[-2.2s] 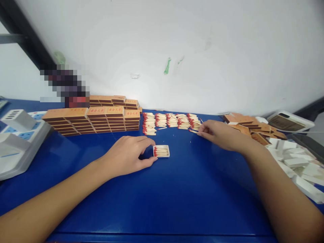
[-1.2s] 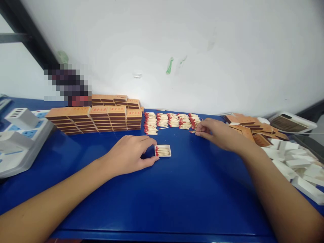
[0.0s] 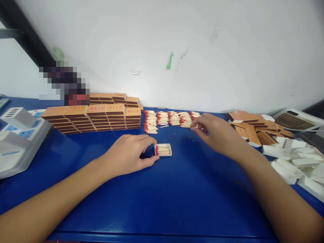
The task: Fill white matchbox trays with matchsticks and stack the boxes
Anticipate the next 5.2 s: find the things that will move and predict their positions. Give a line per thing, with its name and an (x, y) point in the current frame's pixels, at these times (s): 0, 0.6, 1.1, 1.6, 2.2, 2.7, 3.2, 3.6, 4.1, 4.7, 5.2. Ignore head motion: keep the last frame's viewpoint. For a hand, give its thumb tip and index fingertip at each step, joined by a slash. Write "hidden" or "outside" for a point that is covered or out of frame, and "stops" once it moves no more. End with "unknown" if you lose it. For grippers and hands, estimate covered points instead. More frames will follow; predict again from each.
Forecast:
red-tipped matchstick: (192, 128) (179, 137) (163, 149) hidden hidden hidden hidden hidden hidden hidden hidden
red-tipped matchstick: hidden hidden hidden (193, 132) (163, 148) hidden hidden hidden hidden hidden hidden
red-tipped matchstick: hidden hidden hidden hidden hidden (166, 135) (162, 149) hidden hidden hidden hidden
red-tipped matchstick: hidden hidden hidden hidden hidden hidden hidden hidden (150, 122) (168, 138) (160, 145)
right hand: (194, 128)/(192, 130) (183, 137)/(184, 140) (168, 148)/(168, 150) (196, 130)/(197, 134) (169, 144)/(168, 146) (167, 134)/(171, 137) (165, 149)/(166, 151) (160, 126)/(163, 130) (151, 124)/(154, 127) (165, 134)/(165, 133) (162, 143)/(162, 144)

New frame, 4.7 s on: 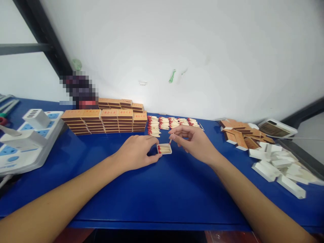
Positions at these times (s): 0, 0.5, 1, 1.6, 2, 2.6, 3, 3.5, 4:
red-tipped matchstick: (171, 140) (163, 146) hidden hidden hidden hidden hidden hidden hidden
red-tipped matchstick: hidden hidden (161, 130) (163, 131) (164, 144) hidden hidden hidden hidden
red-tipped matchstick: hidden hidden hidden hidden hidden (181, 130) (175, 132) (172, 140) (166, 146)
right hand: (169, 136)/(168, 136) (165, 144)/(165, 145) (162, 130)/(164, 133) (165, 132)/(169, 136) (170, 145)/(170, 147) (183, 131)/(182, 132) (177, 131)/(180, 134) (176, 138)/(178, 142) (169, 147)/(170, 152)

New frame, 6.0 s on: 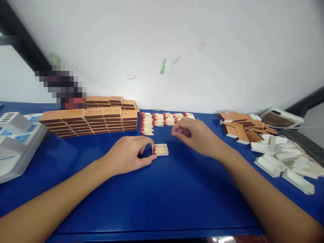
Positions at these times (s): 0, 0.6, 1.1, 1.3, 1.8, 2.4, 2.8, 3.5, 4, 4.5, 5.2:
white matchbox tray with matches: (160, 150) (160, 149) (160, 149) (162, 152) (162, 152) (162, 153) (163, 157) (159, 150) (156, 153) (152, 147) (153, 149)
red-tipped matchstick: hidden (168, 138) (160, 148) hidden hidden hidden hidden hidden hidden hidden hidden
red-tipped matchstick: hidden hidden hidden hidden (151, 134) (151, 137) (150, 138) (158, 147) hidden hidden hidden
red-tipped matchstick: hidden hidden hidden hidden hidden hidden hidden hidden (150, 138) (153, 144) hidden
left hand: (154, 156)/(153, 147) (153, 155)/(153, 147) (154, 156)/(153, 147) (155, 158)/(154, 151) (156, 158)/(154, 150) (155, 158)/(154, 152) (156, 162)/(153, 156) (152, 157)/(150, 150) (150, 159)/(146, 154) (147, 152)/(143, 147) (147, 155)/(144, 149)
right hand: (175, 133)/(175, 135) (172, 137)/(174, 140) (171, 136)/(170, 139) (162, 133)/(159, 131) (158, 132)/(157, 134) (157, 134)/(157, 137) (155, 137)/(155, 138) (163, 145)/(164, 149) (155, 139)/(154, 140) (157, 142)/(160, 145) (155, 136)/(152, 135)

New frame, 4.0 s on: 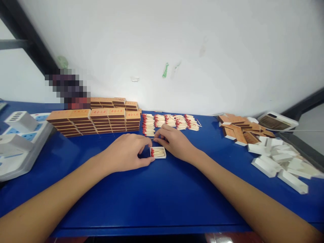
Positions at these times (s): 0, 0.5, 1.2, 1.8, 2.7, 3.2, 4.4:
white matchbox tray with matches: (158, 153) (154, 147) (155, 149) (154, 147) (153, 145) (153, 146) (155, 148)
red-tipped matchstick: hidden hidden (150, 135) (152, 137) (159, 137) (154, 142) hidden
left hand: (153, 158)/(148, 154) (150, 151)/(146, 146) (150, 154)/(146, 149) (149, 153)/(144, 148) (148, 151)/(143, 147) (148, 152)/(143, 147) (151, 154)/(147, 148)
right hand: (157, 139)/(156, 140) (159, 142)/(162, 145) (157, 137)/(154, 136) (158, 137)/(158, 139) (165, 135)/(167, 138) (159, 141)/(161, 144) (157, 145)/(159, 147)

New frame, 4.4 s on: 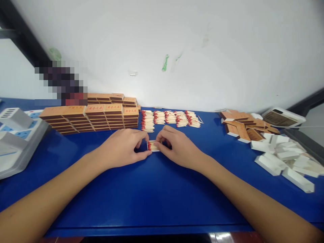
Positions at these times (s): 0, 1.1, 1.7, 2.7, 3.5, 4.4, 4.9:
white matchbox tray with matches: (154, 146) (156, 148) (157, 148) (157, 146) (157, 146) (157, 147) (156, 138)
orange matchbox sleeve: hidden hidden hidden hidden hidden (140, 104) (178, 123)
left hand: (150, 152)/(146, 146) (150, 153)/(147, 147) (151, 153)/(148, 148) (153, 153)/(148, 146) (153, 153)/(150, 145) (154, 153)/(150, 147) (153, 145)/(149, 138)
right hand: (157, 142)/(158, 144) (156, 148)/(160, 149) (157, 146)/(158, 148) (159, 144)/(162, 146) (132, 95)/(138, 102) (130, 98)/(134, 99) (183, 119)/(186, 126)

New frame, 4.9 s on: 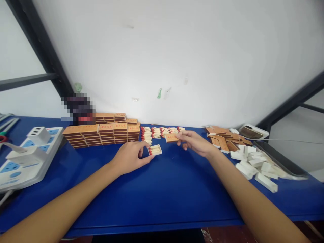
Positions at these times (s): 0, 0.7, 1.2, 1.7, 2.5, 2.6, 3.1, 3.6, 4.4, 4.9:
orange matchbox sleeve: (172, 138) (166, 144) (167, 143) (164, 143) (156, 148) (148, 135) (134, 124) (133, 125) (134, 122) (134, 122)
empty white matchbox tray: hidden hidden hidden hidden hidden hidden (246, 154) (246, 154) (240, 155) (200, 134)
left hand: (153, 156)/(149, 151) (153, 152)/(150, 144) (151, 151)/(149, 143) (154, 153)/(151, 143) (152, 151)/(153, 144) (147, 140)/(147, 132) (135, 131)/(131, 122) (138, 130)/(135, 114) (152, 156)/(152, 156) (156, 161)/(155, 157)
right hand: (175, 135)/(178, 140) (170, 139)/(173, 146) (170, 141)/(174, 149) (170, 138)/(164, 138) (166, 147)/(157, 138) (168, 143)/(162, 136) (171, 140)/(175, 150) (171, 139)/(175, 150) (230, 152)/(238, 154) (200, 140)/(202, 143)

